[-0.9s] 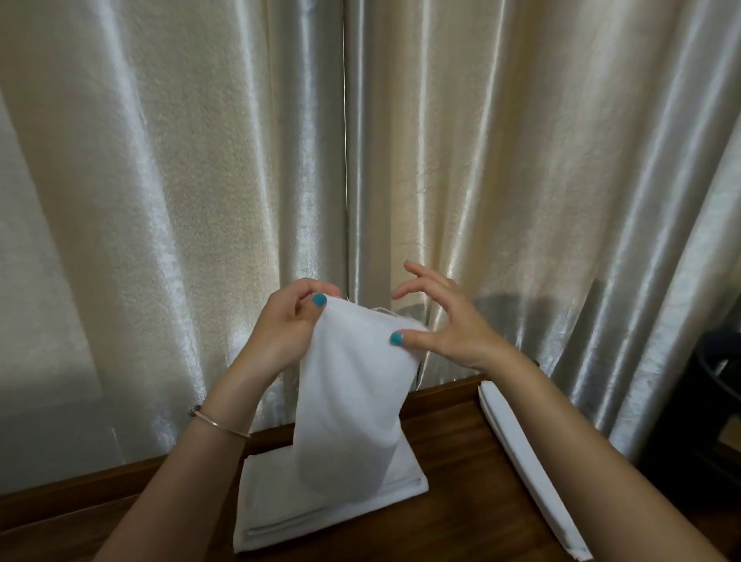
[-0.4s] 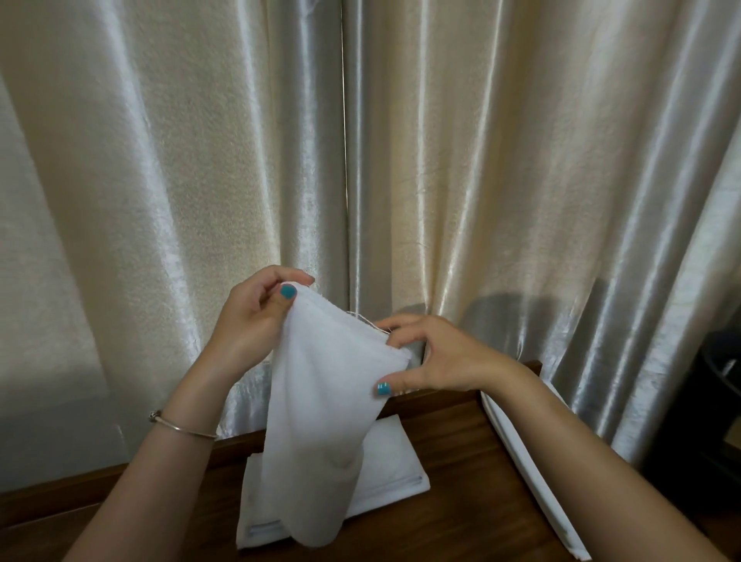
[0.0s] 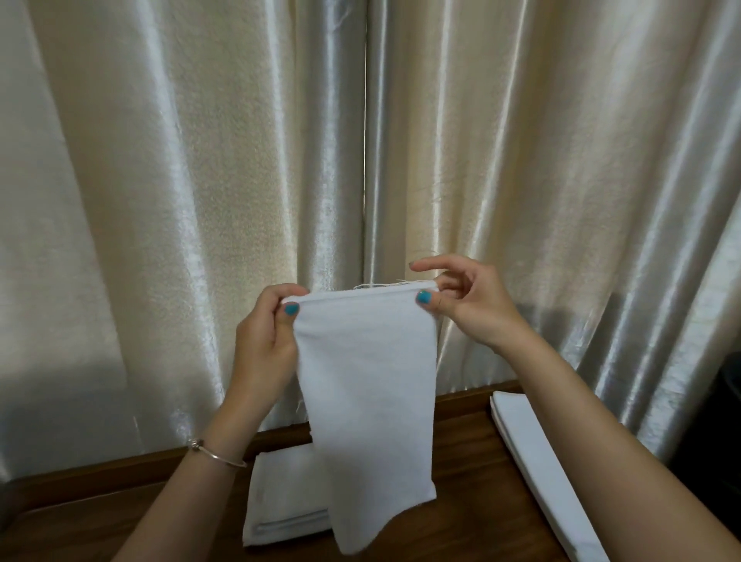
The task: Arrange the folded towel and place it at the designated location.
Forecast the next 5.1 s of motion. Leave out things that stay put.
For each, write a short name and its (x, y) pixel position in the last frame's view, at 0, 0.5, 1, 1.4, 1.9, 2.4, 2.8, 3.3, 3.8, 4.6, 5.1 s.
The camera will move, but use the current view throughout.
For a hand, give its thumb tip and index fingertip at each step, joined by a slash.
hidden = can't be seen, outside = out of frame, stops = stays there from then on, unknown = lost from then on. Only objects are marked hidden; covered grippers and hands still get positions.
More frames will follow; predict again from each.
white folded towel: (370, 406) (337, 421) (355, 376) (379, 353) (367, 381) (339, 432) (340, 458) (340, 470) (344, 466) (342, 469) (340, 477)
thin stack of white towels: (295, 489) (295, 489) (295, 489) (295, 489) (295, 489) (295, 489) (295, 489) (295, 489) (295, 489) (327, 436) (322, 449)
left hand: (291, 300)/(307, 292) (324, 297)/(320, 280) (348, 413)/(341, 395) (312, 447)/(308, 428) (256, 377)/(258, 373) (259, 412)/(254, 424) (262, 440)/(256, 438) (258, 463)/(248, 458) (334, 460)/(309, 438) (293, 462)/(241, 475) (295, 481)/(273, 491)
right hand: (415, 297)/(411, 268) (339, 324)/(354, 325) (353, 271)/(357, 267) (416, 249)/(431, 259) (439, 311)/(435, 323) (409, 383)/(414, 378) (404, 416)/(410, 414) (404, 425)/(415, 425) (363, 453)/(376, 423) (381, 438)/(420, 444) (385, 451)/(412, 448)

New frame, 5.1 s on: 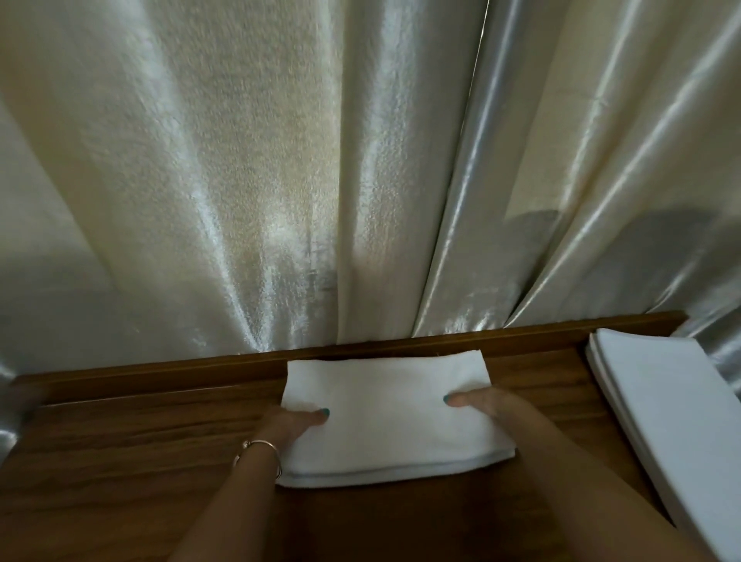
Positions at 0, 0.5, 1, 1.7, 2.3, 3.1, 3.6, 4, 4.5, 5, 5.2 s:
white folded towel: (388, 414) (415, 435) (734, 416) outside (728, 437) (725, 436) outside (736, 439) outside outside outside
thin stack of white towels: (394, 474) (415, 524) outside outside hidden hidden hidden hidden hidden hidden hidden
thick stack of white towels: (677, 429) (677, 429) (677, 429) hidden hidden hidden hidden outside outside outside outside
left hand: (334, 414)/(307, 418) (352, 418)/(320, 406) (661, 306)/(631, 298) (710, 319)/(690, 317) (689, 330)/(714, 312) outside outside/(676, 335) (715, 404)/(641, 376) (716, 403)/(661, 383) (721, 399)/(667, 383) (735, 398)/(648, 371)
right hand: (449, 393)/(481, 388) (476, 433)/(511, 435) outside outside outside (734, 457)/outside outside outside outside outside outside

